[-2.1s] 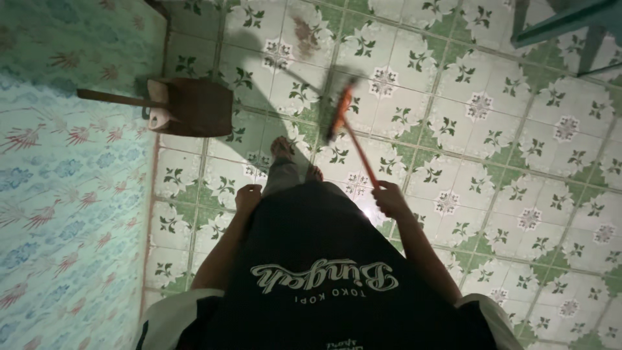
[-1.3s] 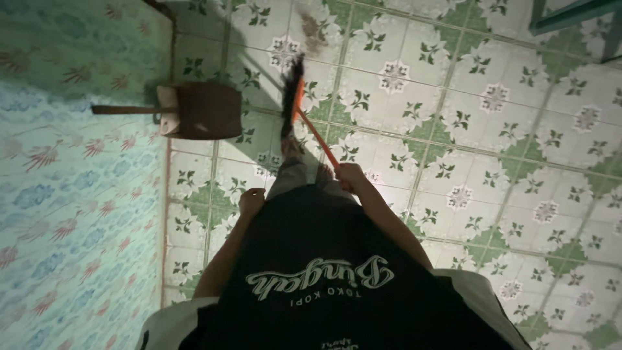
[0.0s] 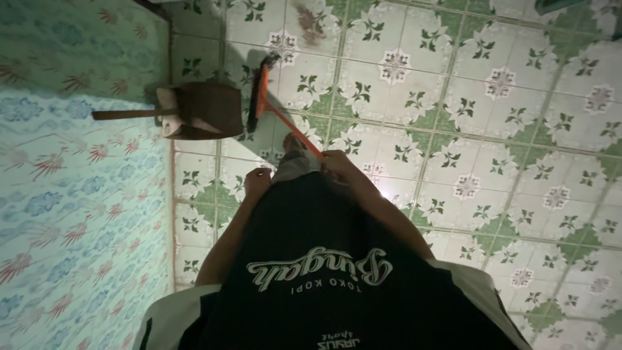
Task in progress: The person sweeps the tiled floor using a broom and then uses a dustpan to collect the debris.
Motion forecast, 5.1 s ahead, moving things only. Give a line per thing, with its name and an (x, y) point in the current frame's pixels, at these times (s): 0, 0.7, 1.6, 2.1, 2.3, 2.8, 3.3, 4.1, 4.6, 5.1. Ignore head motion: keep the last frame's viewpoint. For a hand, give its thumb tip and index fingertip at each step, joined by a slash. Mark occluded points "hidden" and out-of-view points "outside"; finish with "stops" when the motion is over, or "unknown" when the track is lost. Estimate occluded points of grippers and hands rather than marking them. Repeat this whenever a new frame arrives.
orange broom with black bristles: (272, 109) (363, 115) (284, 104) (313, 102) (338, 109) (383, 113) (290, 98) (351, 113) (392, 129) (290, 110)
left hand: (271, 167)/(269, 170) (279, 163)/(275, 164) (273, 166)/(271, 168) (268, 179)/(265, 179) (272, 176)/(270, 178) (280, 175)/(278, 176) (269, 174)/(269, 176) (287, 173)/(284, 175) (279, 188)/(279, 187) (279, 181)/(278, 184)
right hand: (318, 161)/(313, 156) (384, 169)/(381, 170) (333, 160)/(330, 161) (344, 160)/(342, 158) (362, 170)/(364, 167) (391, 170)/(391, 167) (335, 150)/(334, 152) (372, 173)/(371, 174) (396, 188)/(396, 188) (335, 162)/(334, 160)

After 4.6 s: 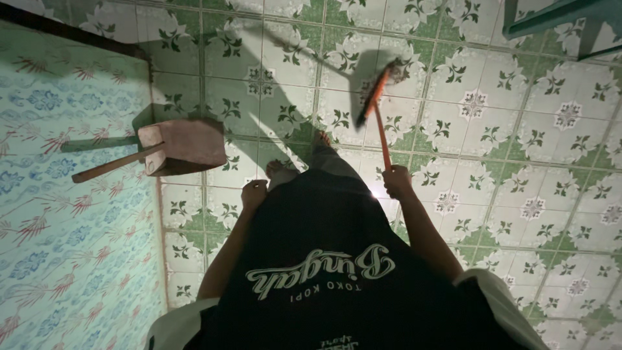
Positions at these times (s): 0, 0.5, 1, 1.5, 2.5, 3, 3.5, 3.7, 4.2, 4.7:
orange broom with black bristles: (377, 113) (273, 99) (305, 96) (374, 114) (293, 109) (371, 113) (322, 101) (286, 109) (339, 111) (378, 108)
right hand: (383, 172)/(384, 173) (322, 150)/(321, 147) (335, 148)/(336, 152) (385, 161)/(384, 167) (322, 150)/(325, 155) (389, 159)/(387, 162) (360, 162)/(358, 157) (330, 155)/(328, 154) (365, 171)/(366, 171) (393, 168)/(394, 165)

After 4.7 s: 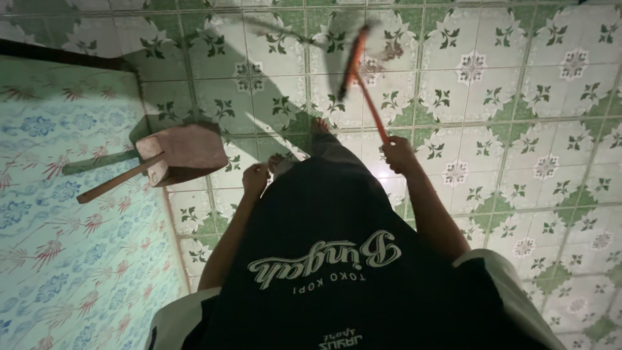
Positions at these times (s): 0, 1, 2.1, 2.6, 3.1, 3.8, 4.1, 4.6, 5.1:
orange broom with black bristles: (362, 86) (338, 70) (240, 48) (307, 66) (299, 68) (255, 72) (289, 66) (341, 69) (247, 70)
left hand: (266, 164)/(267, 167) (261, 148)/(259, 150) (236, 147)/(239, 151) (250, 127)/(248, 130) (240, 164)/(238, 165) (238, 159)/(238, 161) (241, 149)/(240, 149) (248, 143)/(242, 143) (242, 145)/(240, 147)
right hand: (385, 145)/(386, 142) (372, 137)/(372, 133) (284, 94)/(285, 96) (343, 120)/(341, 124) (343, 141)/(344, 137) (292, 120)/(293, 124) (327, 117)/(326, 121) (352, 123)/(353, 123) (301, 125)/(298, 123)

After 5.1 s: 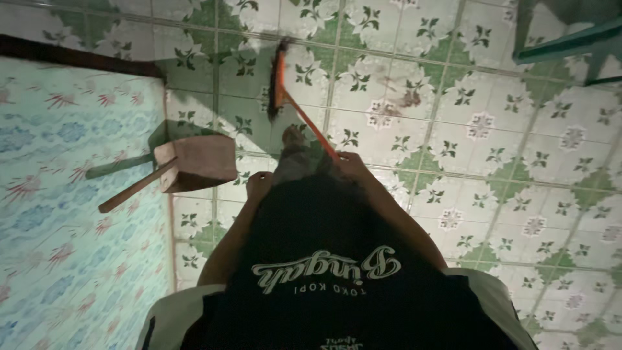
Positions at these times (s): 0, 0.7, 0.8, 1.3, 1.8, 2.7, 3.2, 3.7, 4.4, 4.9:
orange broom with black bristles: (291, 100) (338, 104) (353, 106) (411, 114) (352, 95) (358, 103) (415, 103) (370, 112) (361, 87) (279, 45)
left hand: (272, 170)/(269, 171) (273, 168)/(270, 170) (278, 164)/(274, 165) (283, 172)/(280, 166) (287, 161)/(284, 160) (286, 163)/(282, 164) (287, 158)/(286, 158) (288, 158)/(285, 158) (285, 154)/(280, 156) (272, 143)/(273, 147)
right hand: (334, 160)/(330, 157) (365, 161)/(363, 161) (378, 163)/(376, 167) (407, 161)/(404, 164) (379, 162)/(376, 158) (384, 168)/(382, 164) (410, 157)/(410, 160) (395, 174)/(393, 171) (389, 154)/(387, 152) (327, 103)/(328, 109)

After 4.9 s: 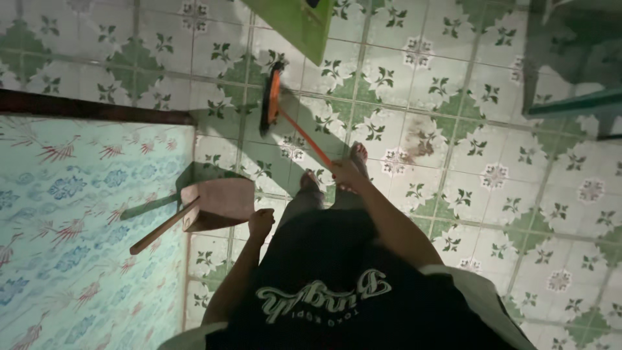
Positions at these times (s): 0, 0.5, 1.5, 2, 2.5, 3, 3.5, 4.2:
orange broom with black bristles: (285, 116) (322, 129) (314, 155) (326, 145) (382, 157) (380, 138) (312, 149) (395, 157)
left hand: (274, 207)/(276, 209) (286, 207)/(283, 207) (284, 228)/(284, 228) (295, 211)/(295, 212) (301, 207)/(296, 208) (296, 213)/(297, 215) (295, 208)/(295, 209) (299, 207)/(298, 209)
right hand: (329, 168)/(330, 173) (358, 187)/(354, 181) (356, 208)/(360, 201) (354, 192)/(354, 194) (408, 213)/(407, 218) (407, 206)/(406, 199) (349, 193)/(349, 195) (417, 218)/(414, 217)

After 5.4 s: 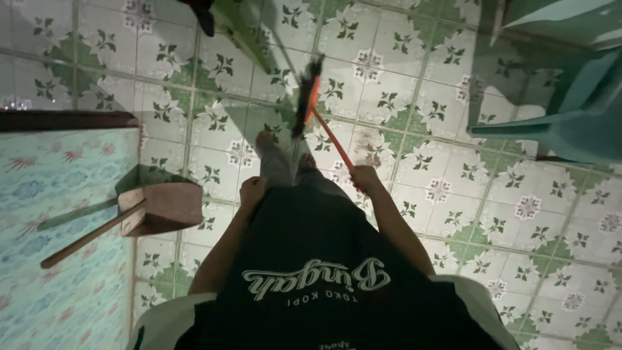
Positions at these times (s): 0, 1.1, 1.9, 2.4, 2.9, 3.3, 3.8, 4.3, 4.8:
orange broom with black bristles: (319, 117) (301, 74) (323, 73) (377, 107) (300, 102) (309, 112) (367, 118) (311, 98) (317, 105)
left hand: (266, 176)/(263, 178) (268, 172)/(265, 175) (269, 168)/(268, 171) (282, 153)/(280, 155) (269, 165)/(267, 166) stops
right hand: (349, 171)/(347, 172) (343, 154)/(344, 146) (356, 133)/(354, 131) (388, 172)/(388, 168) (340, 163)/(338, 159) (338, 165)/(337, 163) (379, 171)/(377, 171) (350, 168)/(350, 161) (347, 164)/(346, 159)

